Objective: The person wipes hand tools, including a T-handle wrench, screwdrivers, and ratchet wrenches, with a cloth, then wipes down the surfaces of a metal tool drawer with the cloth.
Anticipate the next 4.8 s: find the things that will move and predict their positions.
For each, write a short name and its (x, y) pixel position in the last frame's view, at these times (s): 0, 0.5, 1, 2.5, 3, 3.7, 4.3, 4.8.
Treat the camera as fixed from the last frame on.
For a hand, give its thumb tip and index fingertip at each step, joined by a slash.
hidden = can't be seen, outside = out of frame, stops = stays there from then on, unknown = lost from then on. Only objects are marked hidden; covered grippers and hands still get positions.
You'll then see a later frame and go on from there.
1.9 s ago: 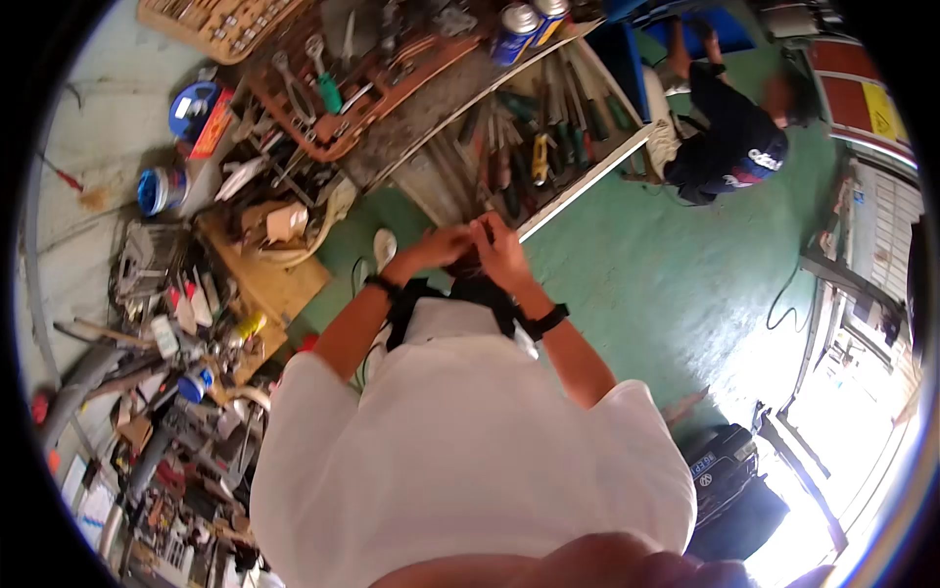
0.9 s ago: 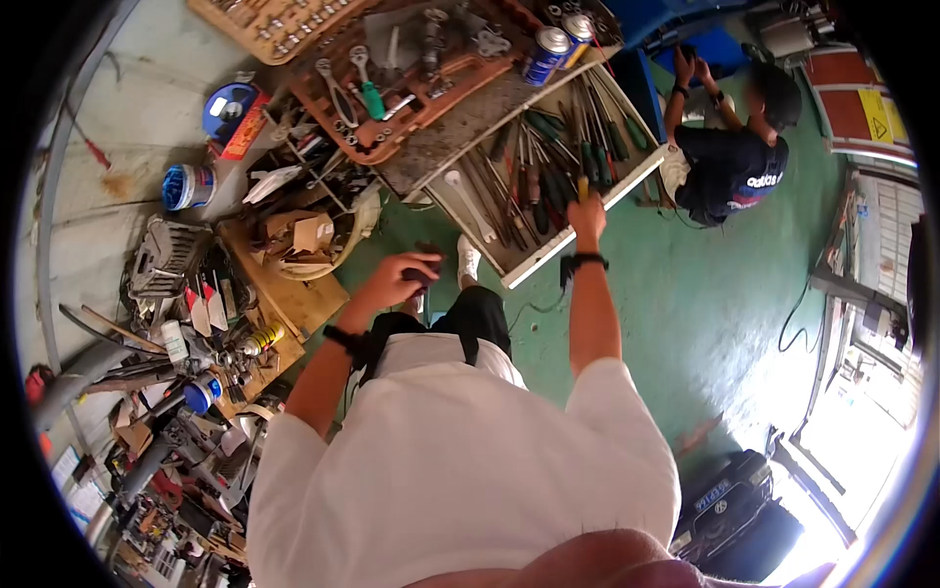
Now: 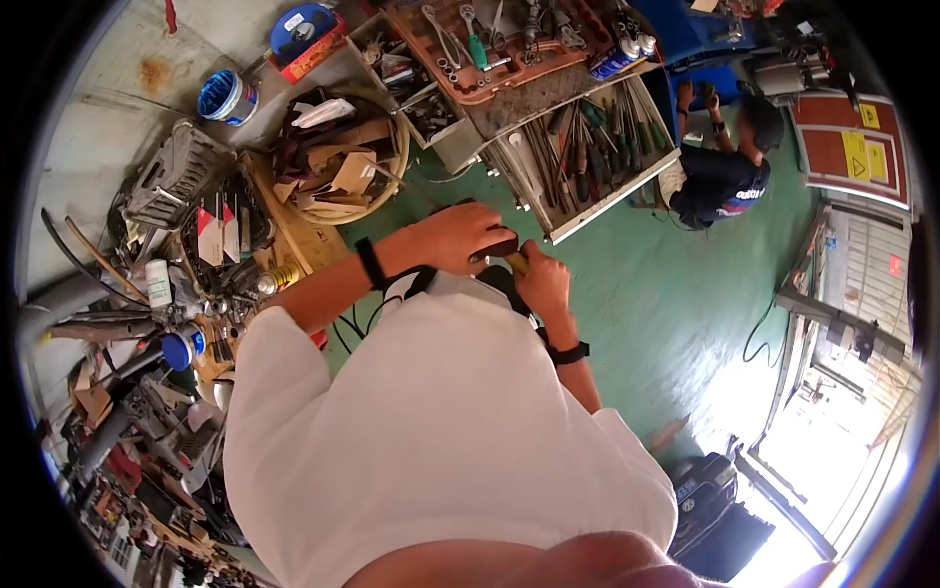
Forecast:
dark maroon cloth: (496, 245) (490, 239) (518, 248) (499, 189) (465, 183) (254, 130) (389, 236) (395, 262)
long yellow-handled screwdriver: (514, 260) (524, 252) (601, 276) (523, 244) (500, 210) (521, 276) (474, 266) (475, 287)
left hand: (480, 260)/(510, 239) (486, 253)/(493, 227) (509, 259)/(511, 237) (463, 179)/(457, 155) (475, 213)/(479, 178) (240, 151)/(227, 123) (391, 247)/(414, 214) (369, 253)/(405, 233)
right hand: (521, 264)/(529, 255) (537, 266)/(537, 252) (611, 284)/(609, 275) (508, 252)/(522, 244) (496, 230)/(507, 204) (528, 295)/(534, 279) (482, 277)/(500, 262) (489, 297)/(505, 273)

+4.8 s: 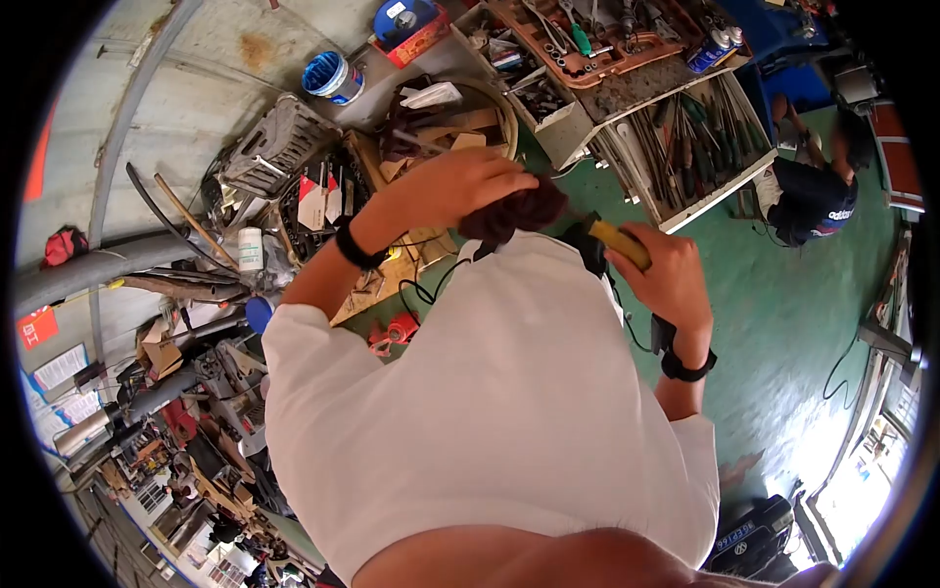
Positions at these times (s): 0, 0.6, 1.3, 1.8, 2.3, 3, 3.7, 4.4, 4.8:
dark maroon cloth: (517, 210) (542, 230) (567, 220) (589, 207) (571, 190) (599, 191) (600, 191) (560, 222) (587, 227)
long yellow-handled screwdriver: (602, 232) (595, 229) (619, 236) (614, 246) (595, 220) (566, 186) (565, 181) (547, 212) (568, 218)
left hand: (489, 201)/(530, 180) (541, 251)/(576, 196) (571, 247)/(600, 198) (586, 205)/(571, 196) (585, 209)/(578, 193) (566, 190)/(560, 185) (549, 195)/(535, 187) (535, 218)/(533, 203) (556, 222)/(548, 211)
right hand: (612, 253)/(628, 229) (603, 249)/(618, 224) (612, 245)/(640, 193) (607, 250)/(610, 214) (583, 225)/(577, 172) (614, 203)/(610, 169) (639, 177)/(635, 145) (555, 242)/(563, 185) (592, 245)/(582, 193)

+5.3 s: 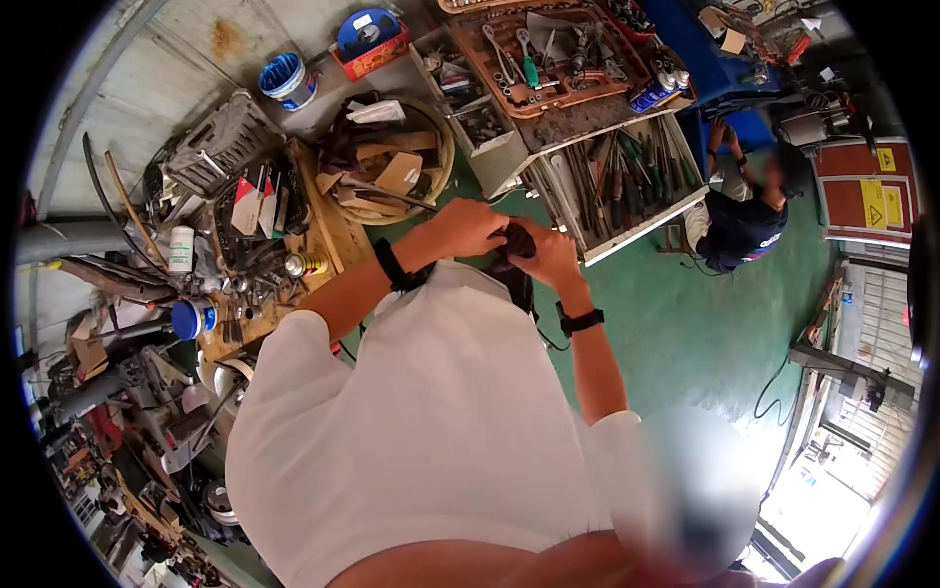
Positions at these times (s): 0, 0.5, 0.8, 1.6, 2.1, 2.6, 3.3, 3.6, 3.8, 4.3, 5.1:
dark maroon cloth: (515, 247) (520, 253) (516, 256) (627, 243) (595, 249) (578, 274) (672, 303) (630, 256) (618, 272) (613, 300) (603, 290)
long yellow-handled screwdriver: (498, 235) (501, 237) (503, 238) (524, 204) (612, 261) (580, 292) (587, 264) (591, 253) (579, 267) (556, 267) (563, 296)
left hand: (502, 246)/(493, 233) (464, 225)/(456, 222) (462, 225)/(460, 221) (433, 207)/(421, 209) (508, 238)/(498, 235) (505, 259)/(474, 238) (506, 240)/(480, 227) (524, 233)/(491, 222) (513, 255)/(475, 239) (489, 239)/(458, 229) (501, 263)/(464, 251)
right hand: (515, 256)/(515, 218) (519, 255)/(528, 232) (523, 256)/(520, 231) (646, 254)/(642, 235) (632, 252)/(606, 220) (564, 288)/(581, 246) (670, 329)/(669, 289) (628, 270)/(640, 248) (614, 280)/(622, 266) (659, 319)/(622, 282) (609, 296)/(603, 288)

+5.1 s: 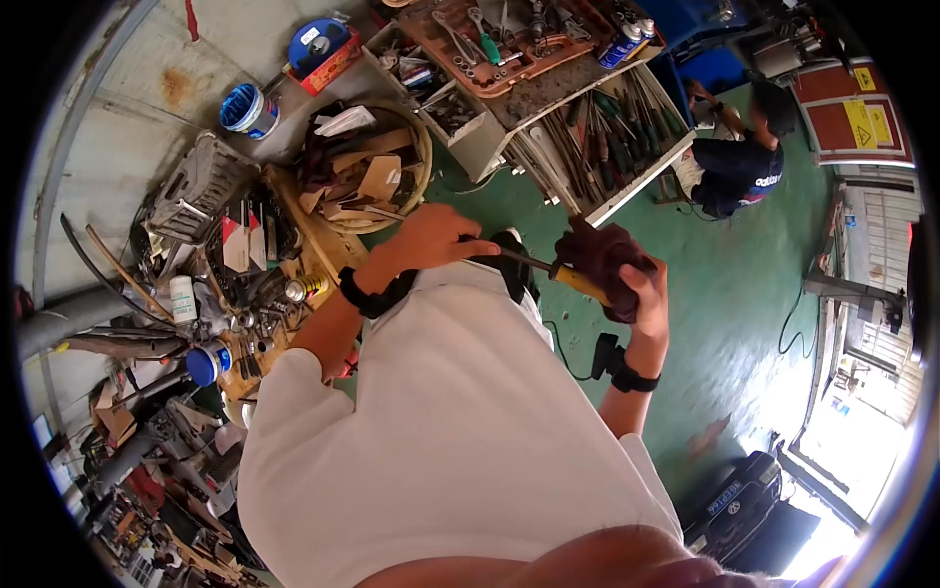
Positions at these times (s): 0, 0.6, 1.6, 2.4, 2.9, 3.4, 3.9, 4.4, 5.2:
dark maroon cloth: (605, 262) (604, 249) (632, 227) (625, 227) (547, 237) (717, 258) (589, 217) (602, 240) (624, 247)
long yellow-handled screwdriver: (566, 275) (560, 266) (577, 237) (576, 235) (498, 222) (536, 162) (568, 189) (588, 204) (646, 197)
left hand: (495, 253)/(455, 247) (491, 246)/(450, 236) (498, 229)/(451, 222) (501, 221)/(446, 210) (444, 215)/(391, 196) (446, 175)/(397, 168) (502, 187)/(454, 188) (550, 188)/(515, 170) (538, 133)/(554, 123)
right hand: (612, 268)/(605, 260) (634, 250)/(611, 243) (678, 228)/(646, 202) (652, 234)/(632, 215) (556, 278)/(559, 226) (721, 283)/(725, 264) (588, 223)/(597, 181) (596, 248)/(601, 228) (634, 220)/(633, 233)

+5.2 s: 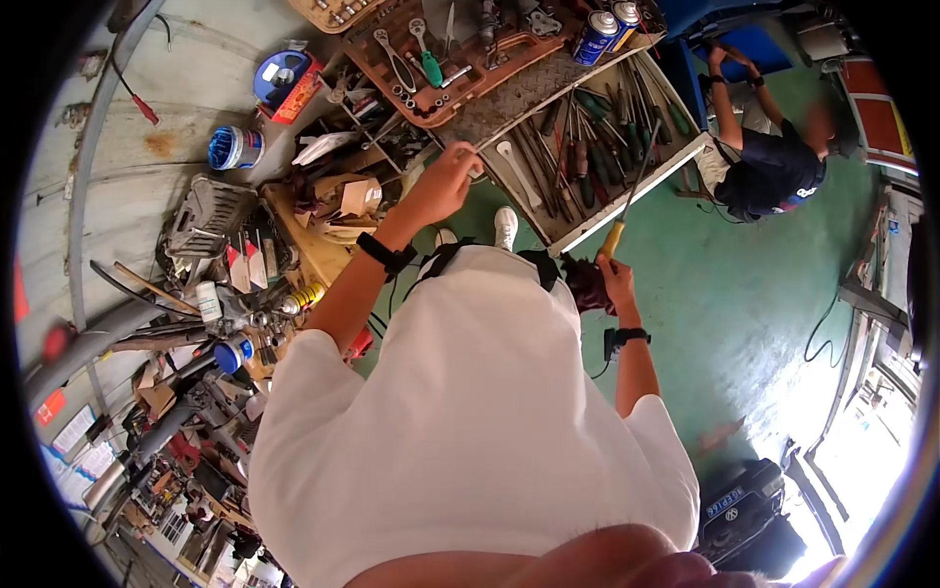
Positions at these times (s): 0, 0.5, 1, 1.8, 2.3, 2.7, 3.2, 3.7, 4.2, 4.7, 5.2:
dark maroon cloth: (586, 284) (595, 230) (593, 220) (592, 223) (611, 204) (606, 201) (595, 233) (593, 252) (597, 241) (594, 193) (645, 192)
long yellow-handled screwdriver: (615, 231) (605, 172) (606, 166) (601, 165) (623, 146) stops
silver ratchet wrench: (394, 59) (394, 59) (394, 59) (394, 59) (394, 59) (394, 59) (394, 59) (389, 48) (385, 55) (466, 87) (580, 229)
left hand: (461, 184)/(475, 173) (424, 181)/(420, 173) (431, 182)/(431, 175) (402, 100)/(396, 100) (379, 145)/(374, 140) (381, 121)/(376, 113) (401, 73)/(386, 71) (412, 63)/(399, 79) (390, 60)/(391, 62) (462, 132)/(461, 115) (578, 247)/(581, 222)
right hand: (599, 255)/(603, 266) (596, 196)/(603, 207) (593, 191)/(604, 196) (586, 192)/(604, 194) (617, 172)/(633, 175) (605, 173)/(620, 170) (603, 206)/(618, 207) (611, 236)/(617, 242) (614, 225)/(629, 227) (599, 214)/(622, 190) (618, 216)/(640, 189)

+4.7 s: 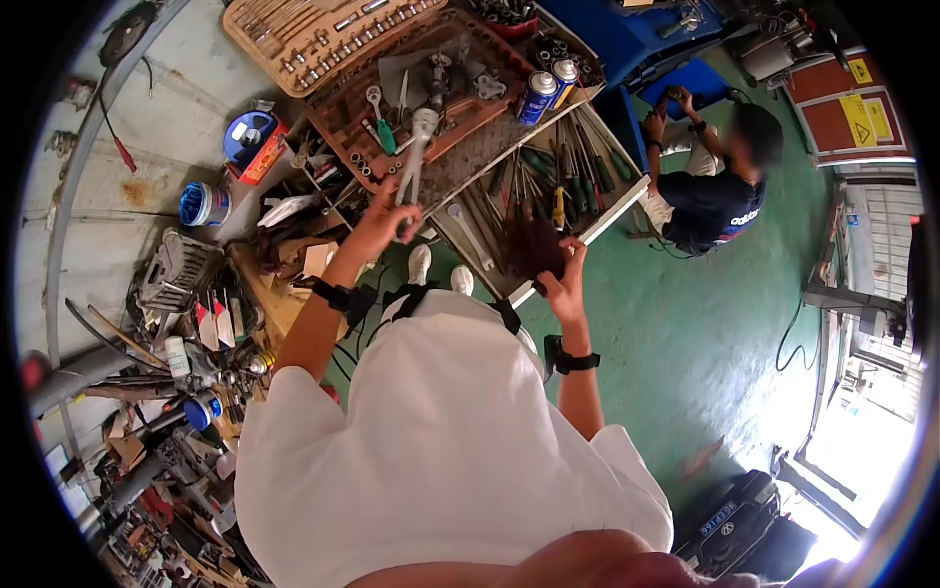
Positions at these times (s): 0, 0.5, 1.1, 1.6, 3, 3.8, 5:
dark maroon cloth: (535, 248) (576, 244) (566, 266) (608, 303) (567, 307) (512, 312) (494, 273)
silver ratchet wrench: (414, 159) (518, 283) (538, 301) (561, 323) (535, 309) (478, 328) (471, 284)
left hand: (411, 201)/(410, 185) (519, 300)/(520, 277) (519, 324)/(519, 305) (540, 337)/(534, 320) (515, 305)/(499, 293) (469, 351)/(442, 350) (453, 310)/(480, 283)
right hand: (540, 268)/(561, 243) (553, 268)/(570, 242) (581, 253)/(594, 240) (663, 289)/(626, 264) (594, 287)/(591, 284) (528, 342)/(545, 306) (537, 273)/(542, 254)

